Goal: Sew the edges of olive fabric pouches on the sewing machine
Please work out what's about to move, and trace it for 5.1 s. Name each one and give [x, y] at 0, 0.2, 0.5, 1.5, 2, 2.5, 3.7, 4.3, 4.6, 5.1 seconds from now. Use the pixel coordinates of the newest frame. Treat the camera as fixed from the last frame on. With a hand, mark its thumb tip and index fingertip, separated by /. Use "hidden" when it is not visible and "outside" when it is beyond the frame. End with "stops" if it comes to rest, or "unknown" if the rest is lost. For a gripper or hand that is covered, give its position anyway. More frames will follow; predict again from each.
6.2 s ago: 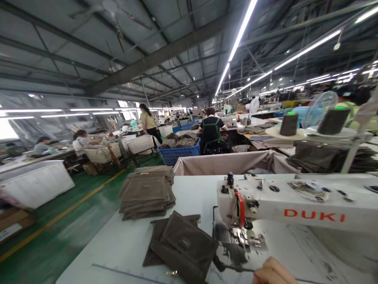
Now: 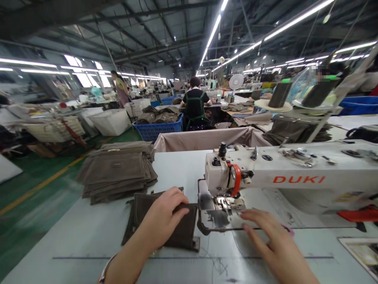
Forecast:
pink thread snips: [287, 230] [275, 223] stops
olive fabric pouch: [167, 223] [165, 232] [167, 248] [197, 230] [198, 223] [199, 220] [194, 217] [193, 219] [192, 218] [193, 215]
left hand: [187, 208]/[189, 208] [181, 208]/[182, 211] [184, 207]/[184, 213] [213, 197]/[217, 197] [218, 182]/[216, 180] unknown
right hand: [246, 228]/[241, 217] [204, 257]/[199, 225] [199, 264]/[198, 260] [227, 232]/[213, 227] [225, 221]/[213, 215] [226, 222]/[214, 212] [234, 230]/[220, 222] [234, 227]/[224, 225] [229, 231]/[219, 224] [233, 229]/[220, 225]

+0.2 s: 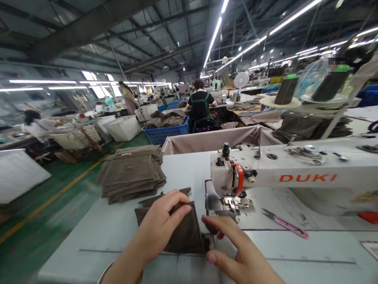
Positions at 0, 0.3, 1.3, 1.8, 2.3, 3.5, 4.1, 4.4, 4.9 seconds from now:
olive fabric pouch: [174, 229] [177, 244] [206, 230] [206, 223] [208, 220] [203, 216] [201, 218] [200, 218] [201, 215]
left hand: [189, 206]/[190, 210] [191, 205]/[191, 211] [221, 198]/[224, 197] [225, 182]/[223, 180] unknown
right hand: [212, 254]/[206, 223] [208, 260]/[207, 257] [235, 232]/[221, 226] [234, 222]/[221, 215] [234, 222]/[222, 212] [242, 230]/[228, 222] [243, 227]/[233, 225] [238, 231]/[227, 224] [242, 230]/[228, 224]

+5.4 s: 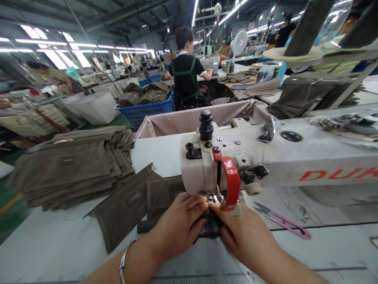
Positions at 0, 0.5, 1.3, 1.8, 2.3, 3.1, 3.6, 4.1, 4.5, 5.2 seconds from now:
olive fabric pouch: [179, 204] [182, 190] [180, 188] [181, 194] [179, 192] [177, 201] [176, 197] [178, 191] stops
olive fabric pouch: [124, 205] [124, 205] [131, 191] [126, 207] [44, 255] stops
left hand: [204, 221]/[212, 208] [197, 212]/[203, 204] [135, 200]/[132, 188] [106, 218]/[101, 218] unknown
right hand: [226, 224]/[212, 213] [227, 206]/[225, 208] [219, 208]/[222, 204] [226, 205]/[223, 207] [224, 202]/[221, 203] [220, 213]/[211, 211] [221, 213]/[210, 208] [222, 206]/[215, 205] [220, 204]/[215, 203] [220, 205]/[211, 201]

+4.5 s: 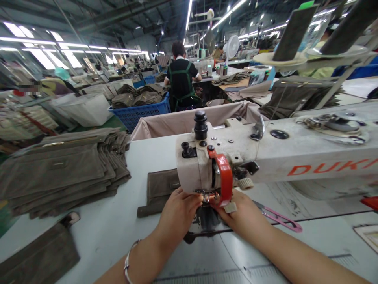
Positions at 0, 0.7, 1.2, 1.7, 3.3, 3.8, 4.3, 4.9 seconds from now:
olive fabric pouch: [175, 192] [177, 192] outside outside hidden hidden hidden hidden
olive fabric pouch: [40, 257] [40, 257] [40, 257] [40, 257] [40, 257] [41, 268] outside outside
left hand: [202, 199]/[205, 202] [206, 214]/[203, 198] outside outside/[182, 265] unknown
right hand: [216, 203]/[211, 202] [216, 204]/[208, 200] [202, 256]/[190, 241] [232, 228]/[227, 212] unknown

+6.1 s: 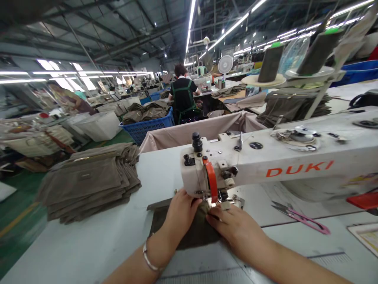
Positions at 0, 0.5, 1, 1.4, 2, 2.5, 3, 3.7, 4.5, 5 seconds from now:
olive fabric pouch: [184, 223] [182, 222] [181, 220] [182, 219] [182, 217] [182, 209] [181, 209] [182, 206] [176, 189] [178, 192]
left hand: [200, 200]/[203, 197] [200, 216]/[209, 208] [202, 214]/[210, 207] [208, 255]/[211, 222] [199, 232]/[213, 220] [206, 229]/[215, 221] [206, 229]/[214, 227] [208, 230]/[215, 230] [204, 203]/[205, 198] [202, 200]/[205, 199]
right hand: [217, 224]/[206, 219] [216, 233]/[205, 224] [216, 231]/[204, 221] [250, 224]/[225, 218] [222, 249]/[221, 255] [222, 239]/[213, 240] [224, 238]/[214, 239] [228, 237]/[210, 231] [220, 222]/[210, 213] [221, 220]/[210, 212]

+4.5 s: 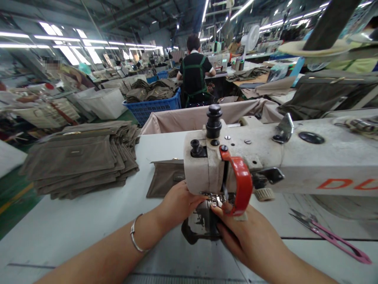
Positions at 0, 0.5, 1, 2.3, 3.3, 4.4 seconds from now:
olive fabric pouch: [176, 180] [176, 184] [172, 239] [187, 246] [187, 247] [190, 232]
left hand: [207, 198]/[207, 193] [204, 195]/[208, 194] [195, 206]/[202, 211] [163, 230]/[164, 233] outside/[218, 278] outside
right hand: [223, 224]/[212, 211] [224, 221]/[212, 210] [220, 228]/[205, 210] [212, 234]/[214, 235] outside outside

